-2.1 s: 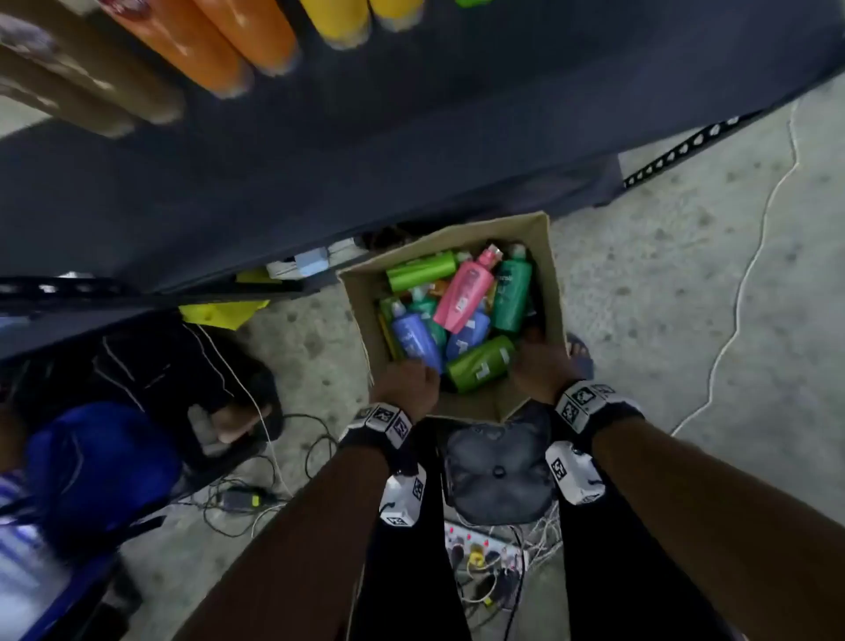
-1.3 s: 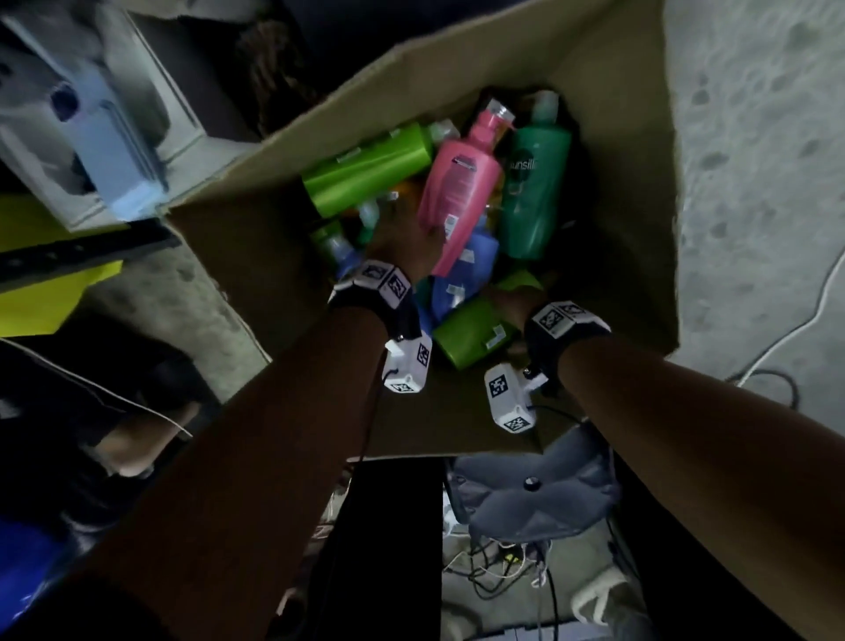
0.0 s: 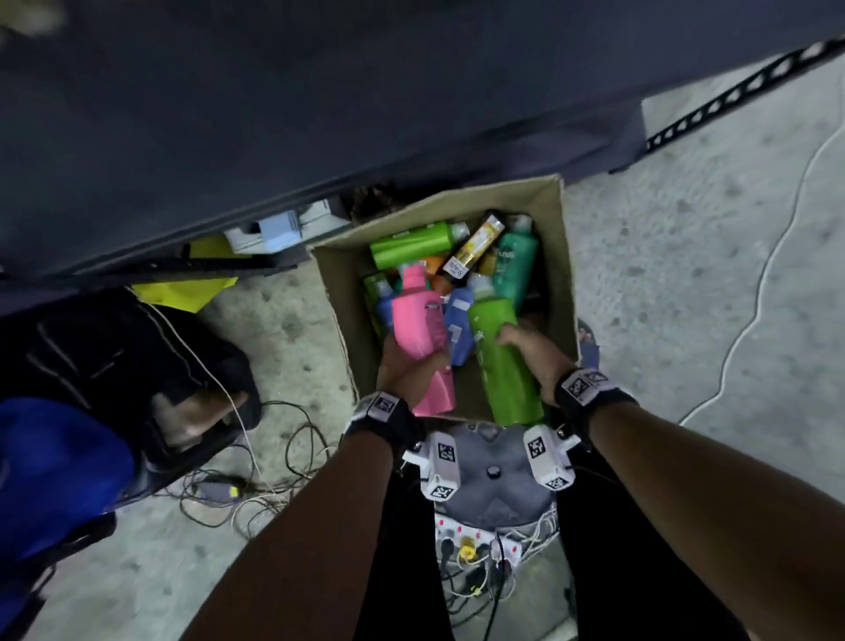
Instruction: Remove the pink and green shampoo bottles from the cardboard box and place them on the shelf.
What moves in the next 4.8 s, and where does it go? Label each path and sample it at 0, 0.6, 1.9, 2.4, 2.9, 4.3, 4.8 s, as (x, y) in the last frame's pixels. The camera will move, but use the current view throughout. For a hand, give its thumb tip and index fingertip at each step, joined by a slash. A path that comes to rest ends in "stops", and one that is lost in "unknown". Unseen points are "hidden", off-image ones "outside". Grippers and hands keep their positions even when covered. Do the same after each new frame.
pink shampoo bottle: (421, 342) (351, 450) hidden hidden hidden hidden hidden
lime green shampoo bottle: (503, 357) (516, 414) hidden hidden hidden hidden hidden
left hand: (452, 355)/(416, 338) (397, 423)/(344, 390) unknown
right hand: (494, 343)/(485, 342) (493, 368)/(491, 328) unknown

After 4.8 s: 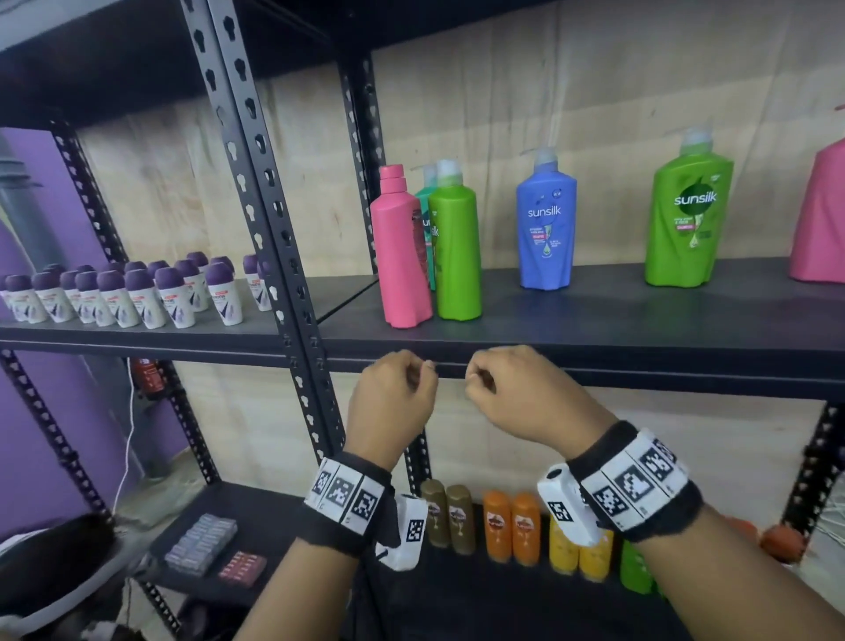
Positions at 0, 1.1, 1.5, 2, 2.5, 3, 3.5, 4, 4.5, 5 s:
left hand: (428, 363)/(425, 381) outside outside outside outside outside outside outside outside outside
right hand: (472, 378)/(478, 393) outside outside outside outside outside outside outside outside outside

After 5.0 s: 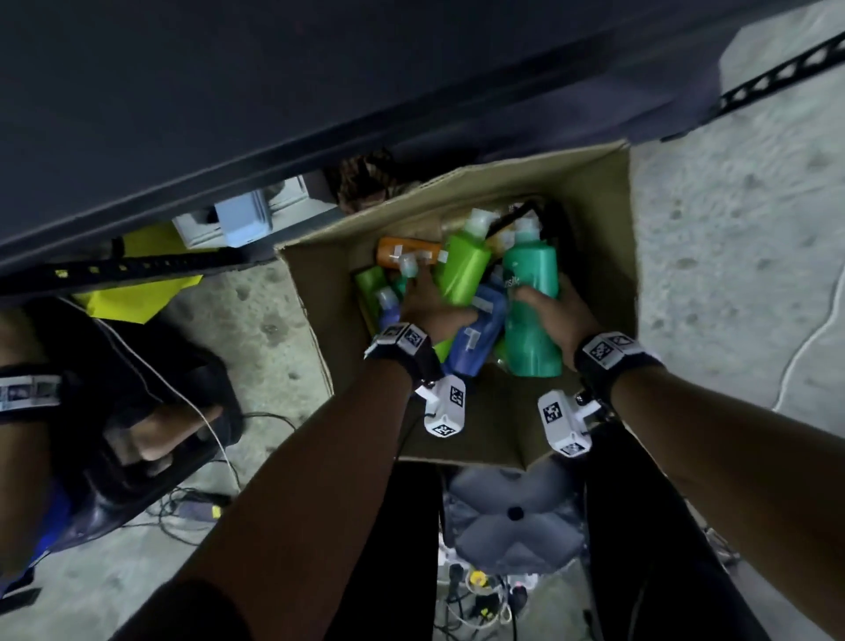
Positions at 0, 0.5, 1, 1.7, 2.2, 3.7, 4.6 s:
lime green shampoo bottle: (458, 280) (452, 381) (405, 480) hidden hidden hidden hidden
teal green shampoo bottle: (531, 305) (541, 390) (696, 614) hidden hidden hidden hidden
left hand: (476, 317)/(434, 273) (492, 423)/(447, 370) (488, 567)/(374, 472) unknown
right hand: (511, 292)/(524, 280) (506, 380)/(519, 344) unknown

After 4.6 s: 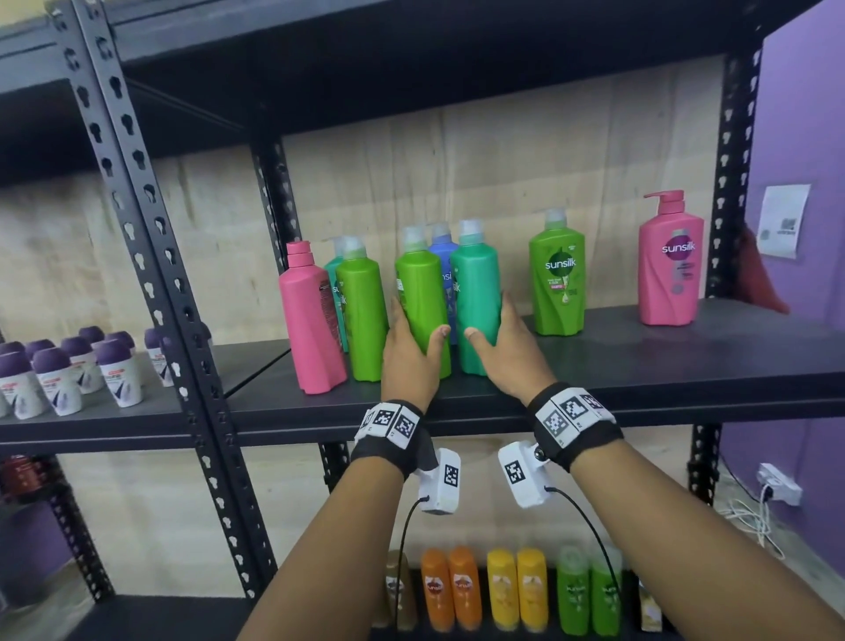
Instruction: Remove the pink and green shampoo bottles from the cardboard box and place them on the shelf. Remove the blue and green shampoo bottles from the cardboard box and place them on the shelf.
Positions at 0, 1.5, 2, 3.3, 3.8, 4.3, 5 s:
lime green shampoo bottle: (422, 304) (426, 332) stops
teal green shampoo bottle: (477, 301) (484, 347) stops
left hand: (444, 325)/(393, 299) outside outside outside unknown
right hand: (470, 329)/(502, 290) outside outside outside outside outside outside

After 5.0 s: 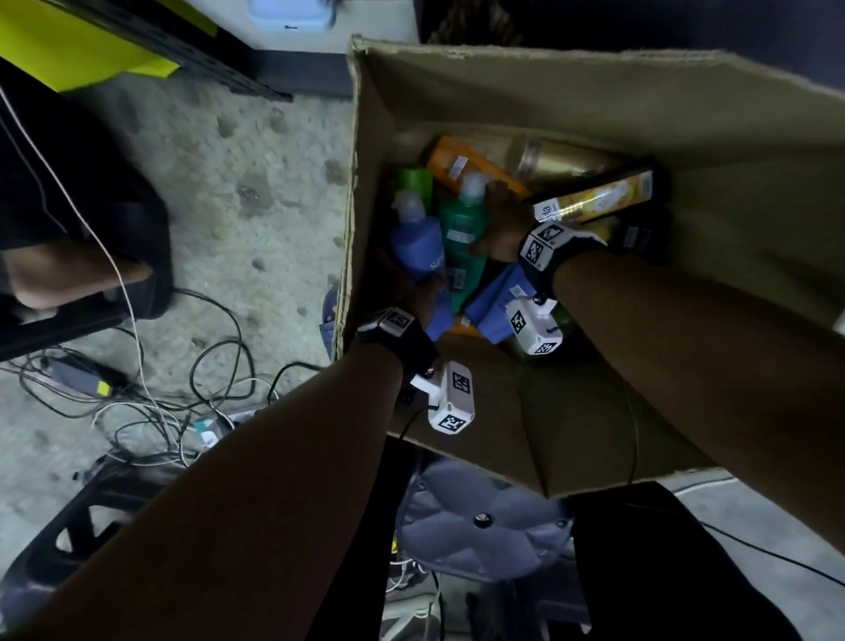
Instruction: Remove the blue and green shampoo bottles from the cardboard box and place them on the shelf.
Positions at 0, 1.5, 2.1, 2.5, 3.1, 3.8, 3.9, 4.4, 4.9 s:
blue shampoo bottle: (422, 264) (457, 377) hidden hidden hidden hidden hidden hidden hidden
teal green shampoo bottle: (463, 247) (640, 434) hidden hidden hidden hidden hidden hidden hidden
left hand: (438, 271)/(374, 243) (530, 425)/(448, 362) unknown
right hand: (465, 252)/(489, 189) (676, 414)/(683, 358) unknown

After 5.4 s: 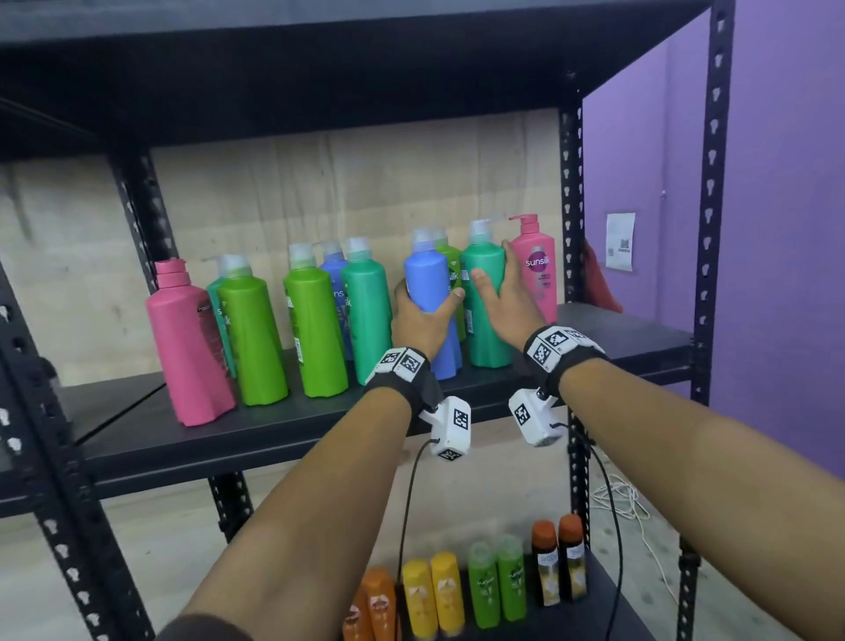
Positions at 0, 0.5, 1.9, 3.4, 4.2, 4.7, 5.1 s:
blue shampoo bottle: (430, 307) (428, 303) (439, 345) hidden hidden hidden hidden
teal green shampoo bottle: (486, 300) (485, 298) (492, 340) hidden hidden hidden hidden
left hand: (459, 289)/(424, 283) (451, 320)/(411, 294) outside outside outside outside outside
right hand: (478, 268)/(506, 242) (482, 308)/(498, 265) outside outside outside outside outside

